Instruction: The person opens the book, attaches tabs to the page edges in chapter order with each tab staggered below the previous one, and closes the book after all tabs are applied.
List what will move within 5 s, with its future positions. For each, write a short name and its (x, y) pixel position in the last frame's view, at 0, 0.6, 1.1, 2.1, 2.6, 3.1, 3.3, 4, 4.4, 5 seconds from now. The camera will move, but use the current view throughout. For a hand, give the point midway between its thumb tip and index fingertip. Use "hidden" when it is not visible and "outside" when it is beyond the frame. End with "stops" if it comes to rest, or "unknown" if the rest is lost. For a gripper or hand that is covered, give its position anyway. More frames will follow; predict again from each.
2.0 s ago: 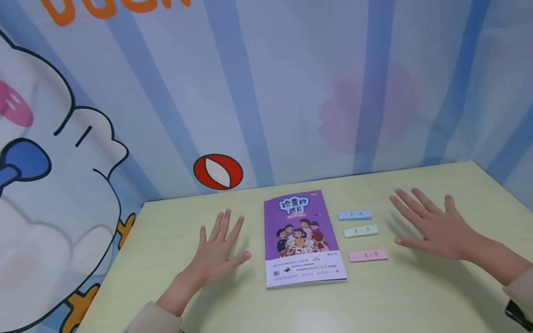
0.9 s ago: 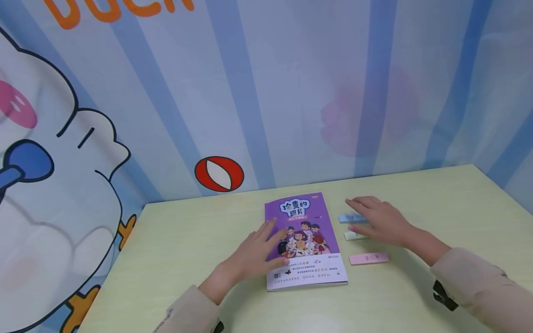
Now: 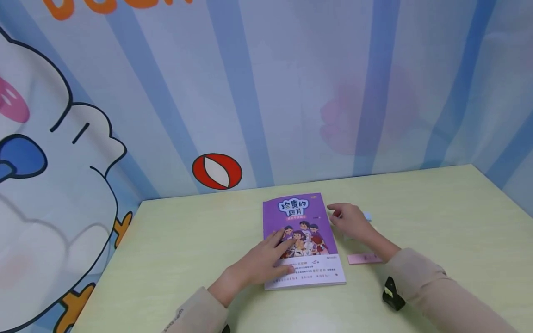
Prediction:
purple paperback book: (301, 240) (301, 240) (302, 239) (301, 236) (298, 237) (296, 242) (294, 242) (286, 242) (279, 242) (268, 243)
left hand: (292, 245) (292, 246) (293, 246) (295, 235) (300, 218) (289, 208) (284, 207) (252, 209) (236, 213) (214, 224)
right hand: (324, 208) (323, 211) (321, 210) (312, 198) (299, 192) (283, 190) (278, 190) (255, 216) (245, 228) (241, 245)

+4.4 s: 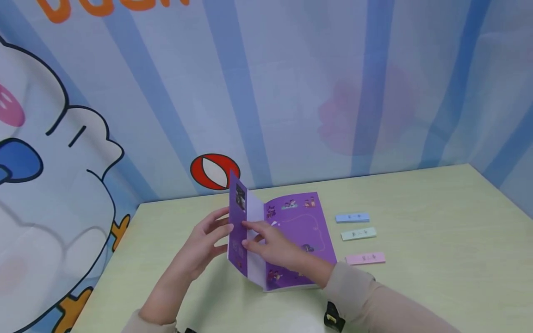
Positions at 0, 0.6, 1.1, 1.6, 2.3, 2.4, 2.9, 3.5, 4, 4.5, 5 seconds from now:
purple paperback book: (278, 240) (267, 242) stops
left hand: (235, 212) (213, 224) (203, 239) (205, 252) (207, 256) (208, 256) (213, 243) (237, 235) (256, 236) (270, 243) (283, 255)
right hand: (244, 227) (240, 244) (243, 259) (246, 268) (247, 270) (246, 269) (252, 250) (273, 230) (288, 220) (304, 214) (319, 210)

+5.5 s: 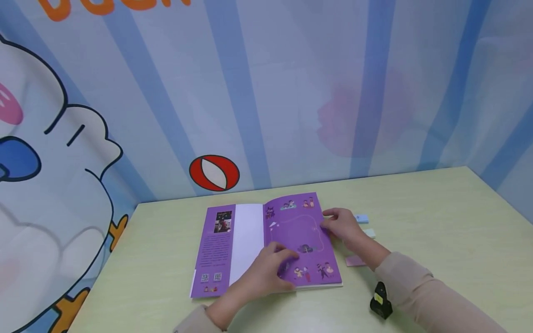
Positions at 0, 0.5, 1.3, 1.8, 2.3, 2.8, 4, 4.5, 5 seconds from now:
left hand: (294, 264) (295, 266) (296, 266) (298, 263) (306, 247) (305, 225) (274, 225) (254, 226) (235, 229)
right hand: (318, 215) (318, 215) (316, 211) (313, 210) (310, 204) (300, 207) (279, 221) (270, 226) (261, 237)

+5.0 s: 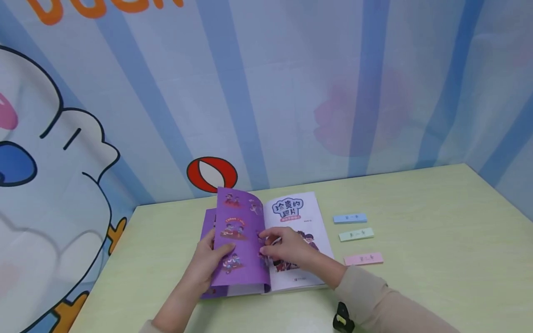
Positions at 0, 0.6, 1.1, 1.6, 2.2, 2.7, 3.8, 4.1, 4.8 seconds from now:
left hand: (233, 230) (209, 238) (210, 247) (228, 238) (253, 237) (243, 237) (282, 252) (291, 263) (293, 264)
right hand: (260, 238) (250, 255) (254, 269) (256, 276) (256, 275) (266, 253) (314, 215) stops

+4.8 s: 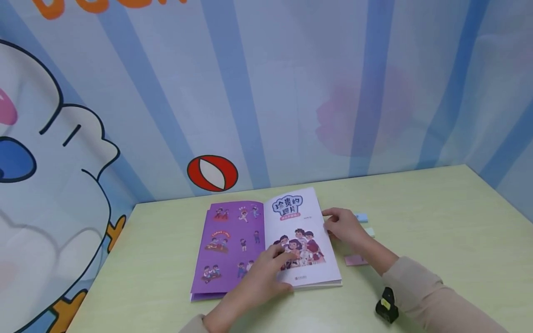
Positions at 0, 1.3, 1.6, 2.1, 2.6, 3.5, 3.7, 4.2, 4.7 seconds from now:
left hand: (294, 264) (294, 263) (295, 264) (299, 256) (293, 234) (268, 231) (262, 232) (245, 237) (217, 244)
right hand: (318, 214) (318, 211) (316, 210) (308, 203) (289, 202) (269, 226) (267, 228) (262, 236) (258, 256)

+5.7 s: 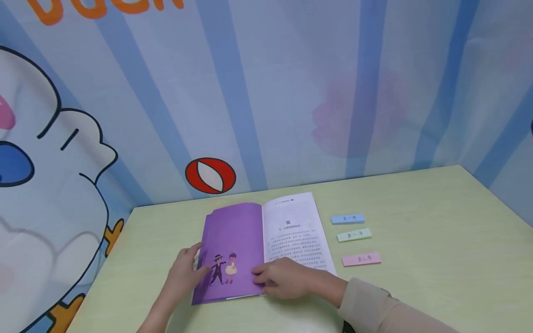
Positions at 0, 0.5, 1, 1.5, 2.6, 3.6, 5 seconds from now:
left hand: (212, 247) (260, 248) (264, 230) (262, 215) (268, 214) (304, 206) (332, 216)
right hand: (258, 276) (263, 285) (263, 287) (264, 286) (266, 269) (327, 215) (338, 215)

